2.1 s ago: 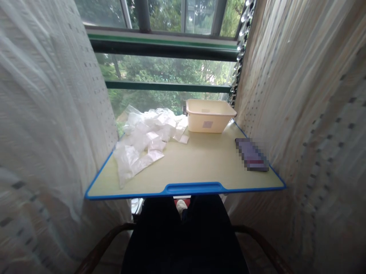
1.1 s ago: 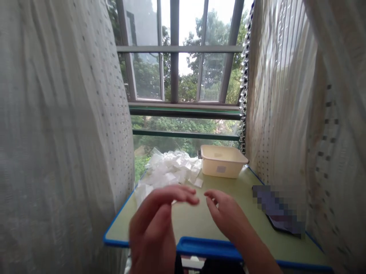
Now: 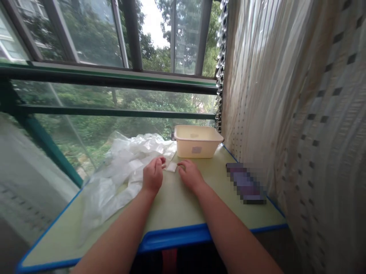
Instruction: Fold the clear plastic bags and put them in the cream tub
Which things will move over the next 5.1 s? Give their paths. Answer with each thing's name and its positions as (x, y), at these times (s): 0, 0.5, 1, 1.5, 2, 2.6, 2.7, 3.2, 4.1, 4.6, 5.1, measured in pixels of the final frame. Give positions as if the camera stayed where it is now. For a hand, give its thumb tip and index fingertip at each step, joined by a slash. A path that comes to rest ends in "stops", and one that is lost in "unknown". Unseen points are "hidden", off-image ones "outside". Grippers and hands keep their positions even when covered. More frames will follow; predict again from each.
clear plastic bag: (172, 167) (169, 170) (181, 172) (182, 166) (182, 174) (175, 170) (164, 180) (175, 183) (179, 175) (180, 179) (182, 180)
left hand: (161, 161)/(165, 160) (162, 162)/(166, 162) (175, 175)/(177, 170) (185, 174)/(179, 165) (174, 163)/(177, 167) (171, 160)/(169, 166) (169, 158)/(165, 167) (169, 159)/(170, 164) (157, 155)/(170, 158) (172, 163)/(171, 166) (178, 167)/(173, 161)
right hand: (180, 167)/(177, 165) (173, 177)/(173, 173) (187, 173)/(186, 174) (187, 157)/(188, 159) (185, 157)/(187, 156) (177, 165)/(177, 167) (182, 161)/(180, 165) (178, 168)/(179, 166) (185, 159)/(188, 165) (190, 165)/(187, 160) (188, 160)/(193, 155)

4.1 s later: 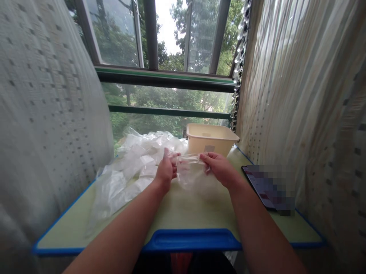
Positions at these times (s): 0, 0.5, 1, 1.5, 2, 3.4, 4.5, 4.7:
clear plastic bag: (191, 172) (192, 176) (195, 178) (196, 179) (201, 180) (192, 188) (202, 186) (205, 183)
left hand: (170, 149)/(182, 154) (185, 158)/(184, 162) (192, 162)/(185, 157) (185, 163)/(183, 159) (178, 153)/(184, 157) (185, 153)/(183, 161) (190, 163)/(181, 154) (185, 161)/(180, 155)
right hand: (200, 155)/(202, 162) (204, 162)/(200, 157) (202, 156)/(206, 153) (208, 162)/(207, 159) (211, 159)/(211, 159) (202, 163)/(198, 181) (208, 150)/(205, 149) (212, 150)/(209, 148)

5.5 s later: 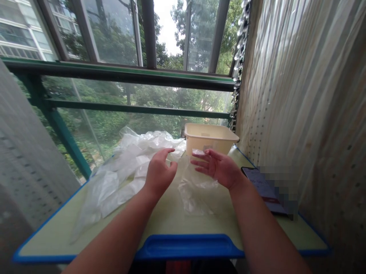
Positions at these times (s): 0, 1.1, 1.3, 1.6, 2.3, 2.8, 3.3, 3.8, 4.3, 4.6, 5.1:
clear plastic bag: (197, 186) (186, 190) (193, 200) (196, 203) (201, 207) (197, 204) (199, 212) (196, 207) (190, 209) (189, 206) (185, 205)
left hand: (174, 163)/(175, 151) (175, 153)/(174, 159) (177, 159)/(174, 164) (179, 160)/(173, 155) (195, 197)/(195, 200) (163, 200)/(168, 201) (184, 192)/(182, 186) (188, 190)/(187, 182) (186, 185)/(191, 175) (190, 171)/(188, 174) (184, 165)/(188, 164)
right hand: (209, 149)/(208, 155) (200, 168)/(200, 153) (201, 179)/(199, 160) (204, 179)/(205, 162) (200, 185)/(194, 178) (207, 193)/(205, 182) (203, 178)/(200, 169) (200, 175)/(201, 177) (202, 174)/(198, 172) (203, 170)/(203, 170) (203, 183)/(199, 182)

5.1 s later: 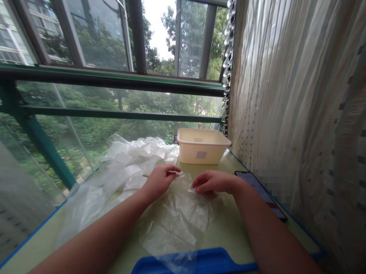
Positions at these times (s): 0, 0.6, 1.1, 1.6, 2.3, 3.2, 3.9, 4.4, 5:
clear plastic bag: (178, 217) (182, 213) (184, 218) (186, 215) (187, 213) (187, 213) (191, 215) stops
left hand: (177, 173)/(181, 172) (184, 197)/(184, 189) (186, 216)/(186, 199) (185, 202)/(186, 183) (164, 181)/(158, 183) (163, 198)/(163, 193) (178, 210)/(178, 208) (176, 177)/(169, 177) (178, 179)/(170, 180)
right hand: (197, 192)/(193, 190) (195, 178)/(197, 179) (194, 178)/(197, 175) (198, 170)/(199, 167) (202, 190)/(195, 179) (199, 192)/(193, 180) stops

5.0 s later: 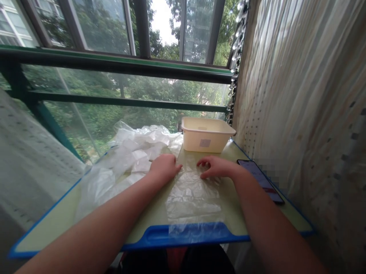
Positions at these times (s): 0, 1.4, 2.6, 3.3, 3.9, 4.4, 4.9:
left hand: (182, 166)/(174, 167) (186, 181)/(183, 176) (189, 166)/(191, 159) (190, 163)/(185, 157) (192, 167)/(189, 165) (188, 165)/(189, 166) (181, 181)/(191, 178)
right hand: (202, 178)/(197, 167) (197, 185)/(192, 170) (201, 179)/(197, 167) (199, 179)/(194, 169) (199, 180)/(193, 169) (198, 172)/(194, 166) (201, 166)/(196, 163)

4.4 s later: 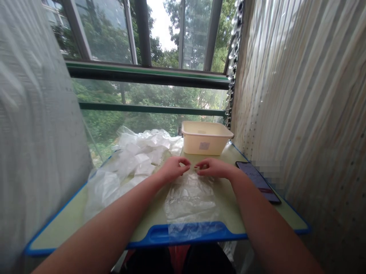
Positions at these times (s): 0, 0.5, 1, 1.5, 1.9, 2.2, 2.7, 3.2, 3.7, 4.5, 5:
clear plastic bag: (192, 202) (192, 202) (192, 202) (192, 202) (191, 202) (191, 203) (193, 202) (196, 195) (195, 196) (195, 197) (193, 199)
left hand: (189, 168)/(190, 168) (182, 183)/(192, 179) (185, 177)/(189, 180) (183, 176)/(188, 180) (181, 174)/(187, 174) (182, 175)/(187, 175) (182, 173)/(186, 174) (186, 174)/(184, 169) (186, 171)/(183, 167) (182, 171)/(178, 173) (183, 175)/(179, 175)
right hand: (199, 174)/(195, 168) (201, 168)/(196, 165) (200, 168)/(200, 164) (200, 166)/(196, 160) (203, 175)/(192, 168) (204, 170)/(199, 167) (209, 170)/(209, 166) (207, 161)/(207, 161) (202, 160)/(202, 161) (200, 172)/(199, 171) (200, 176)/(200, 173)

